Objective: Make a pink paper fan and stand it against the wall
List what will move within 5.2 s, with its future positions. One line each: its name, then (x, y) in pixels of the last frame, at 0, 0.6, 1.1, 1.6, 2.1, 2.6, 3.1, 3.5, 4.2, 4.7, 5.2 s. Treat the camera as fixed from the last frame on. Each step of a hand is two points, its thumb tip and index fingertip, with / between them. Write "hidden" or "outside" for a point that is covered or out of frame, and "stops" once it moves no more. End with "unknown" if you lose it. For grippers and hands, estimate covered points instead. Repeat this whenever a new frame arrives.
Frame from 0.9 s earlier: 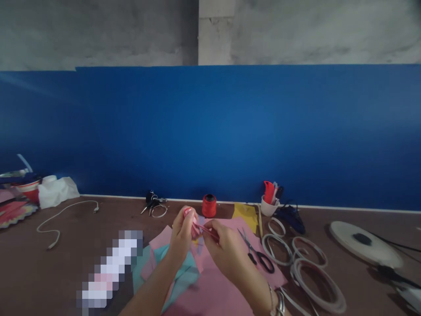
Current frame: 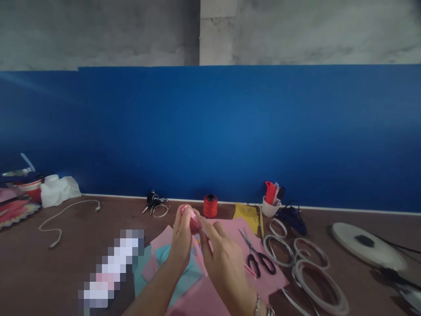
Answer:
pink pleated paper fan: (193, 221) (191, 221) (190, 223) (191, 224) (204, 219) (210, 219) (210, 218) (212, 218) (208, 214) (206, 216) (208, 224)
left hand: (190, 209)/(195, 215) (187, 209)/(193, 220) (187, 207)/(191, 217) (185, 208)/(194, 208) (200, 212)/(205, 206) (212, 220)/(208, 210) (208, 218)/(204, 207) (205, 217)/(204, 212) (201, 210)/(201, 209) (199, 209)/(203, 209) (204, 212)/(203, 211)
right hand: (207, 235)/(198, 217) (206, 236)/(196, 218) (204, 236)/(193, 221) (197, 239)/(192, 222) (214, 232)/(206, 229) (217, 222)/(214, 223) (217, 221)/(217, 224) (221, 221)/(219, 215) (216, 224)/(216, 215) (218, 223)/(214, 213) (235, 229)/(219, 216)

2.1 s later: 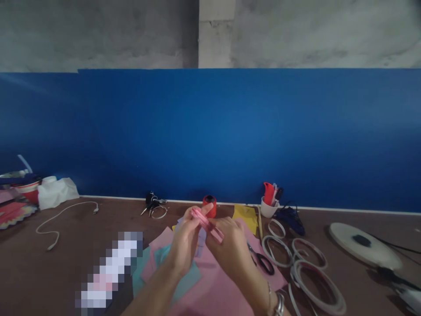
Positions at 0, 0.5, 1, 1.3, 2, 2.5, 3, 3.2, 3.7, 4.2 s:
pink pleated paper fan: (203, 220) (209, 220) (209, 219) (210, 219) (207, 215) (205, 217) (207, 225) (209, 236) (203, 222) (193, 204)
left hand: (198, 213)/(204, 207) (211, 221)/(207, 211) (207, 219)/(203, 208) (204, 218)/(203, 214) (200, 211)/(200, 210) (198, 210)/(201, 210) (203, 213)/(202, 212) (207, 225)/(206, 227) (193, 224)/(200, 229) (191, 217)/(194, 213)
right hand: (213, 233)/(205, 230) (215, 223)/(213, 224) (216, 222)/(215, 225) (220, 222)/(218, 216) (214, 225)/(215, 216) (216, 224)/(213, 214) (233, 230)/(218, 217) (241, 229)/(227, 229) (232, 231)/(232, 244) (216, 226)/(217, 241)

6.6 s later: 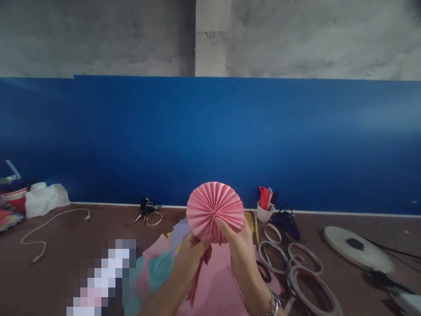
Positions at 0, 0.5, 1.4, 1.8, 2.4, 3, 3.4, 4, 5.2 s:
pink pleated paper fan: (214, 212) (214, 213) (211, 215) (212, 216) (210, 215) (195, 210) (204, 209) (214, 213) (218, 212)
left hand: (214, 231)/(211, 243) (216, 234)/(215, 244) (212, 230)/(213, 234) (213, 231)/(214, 234) (212, 231)/(211, 239) (199, 222)/(196, 230) (211, 228)/(208, 236) (219, 233)/(215, 245) (210, 245)/(213, 220)
right hand: (219, 217)/(224, 206) (218, 218)/(221, 212) (215, 221)/(218, 213) (214, 223)/(221, 210) (214, 222)/(218, 212) (229, 211)/(229, 207) (213, 224)/(209, 225) (216, 219)/(219, 229) (217, 220)/(212, 221)

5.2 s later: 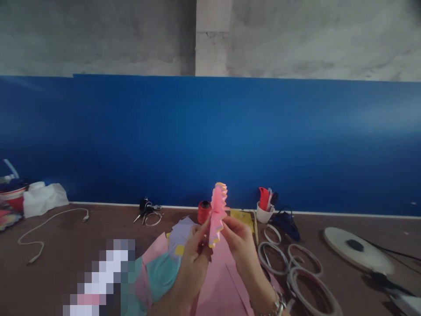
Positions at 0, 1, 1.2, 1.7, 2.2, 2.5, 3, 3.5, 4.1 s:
pink pleated paper fan: (217, 213) (212, 204) (217, 208) (227, 225) (229, 267) (228, 261) (226, 264) (217, 259) (220, 255)
left hand: (210, 246)/(212, 220) (213, 231)/(211, 245) (216, 235)/(212, 247) (206, 234)/(207, 247) (203, 251)/(205, 269) (199, 247)/(197, 263) (200, 249)/(202, 263) (205, 247)/(208, 250) (196, 246)/(199, 256)
right hand: (217, 221)/(211, 222) (240, 206)/(221, 208) (228, 212)/(222, 208) (241, 207)/(247, 195) (226, 238)/(222, 242) (232, 229)/(232, 235) (220, 240)/(213, 232) (217, 244)/(213, 246) (223, 238)/(224, 242)

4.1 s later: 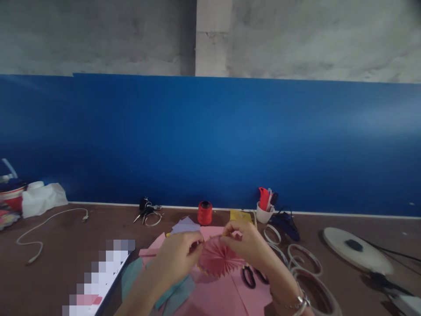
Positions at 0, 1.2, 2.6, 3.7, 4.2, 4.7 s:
pink pleated paper fan: (220, 255) (227, 269) (213, 207) (223, 250) (213, 269) (213, 255)
left hand: (196, 246)/(199, 257) (208, 250)/(212, 260) (205, 228)/(205, 235) (205, 230)/(210, 226) (205, 234)/(205, 233) (199, 226)/(195, 231)
right hand: (224, 238)/(224, 242) (224, 244)/(222, 250) (238, 211)/(236, 217) (228, 218)/(230, 223) (213, 232)/(211, 238) (223, 225)/(225, 231)

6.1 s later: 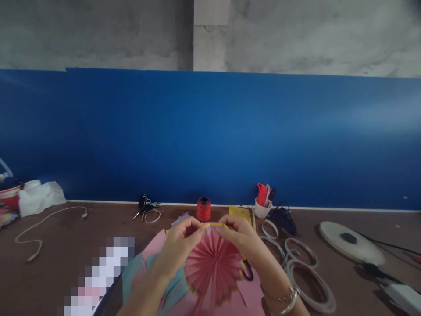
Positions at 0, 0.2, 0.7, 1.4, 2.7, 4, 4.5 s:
pink pleated paper fan: (214, 259) (215, 259) (215, 253) (217, 258) (201, 233) (192, 215) (180, 206)
left hand: (204, 230)/(203, 235) (205, 229)/(203, 235) (205, 227)/(201, 232) (207, 231)/(201, 234) (193, 216)/(188, 204) (174, 211)/(173, 211) (163, 207)/(162, 210)
right hand: (213, 226)/(217, 234) (214, 226)/(220, 234) (219, 220)/(216, 223) (221, 227)/(221, 231) (223, 215)/(221, 216) (207, 224)/(205, 218) (189, 263)/(189, 261)

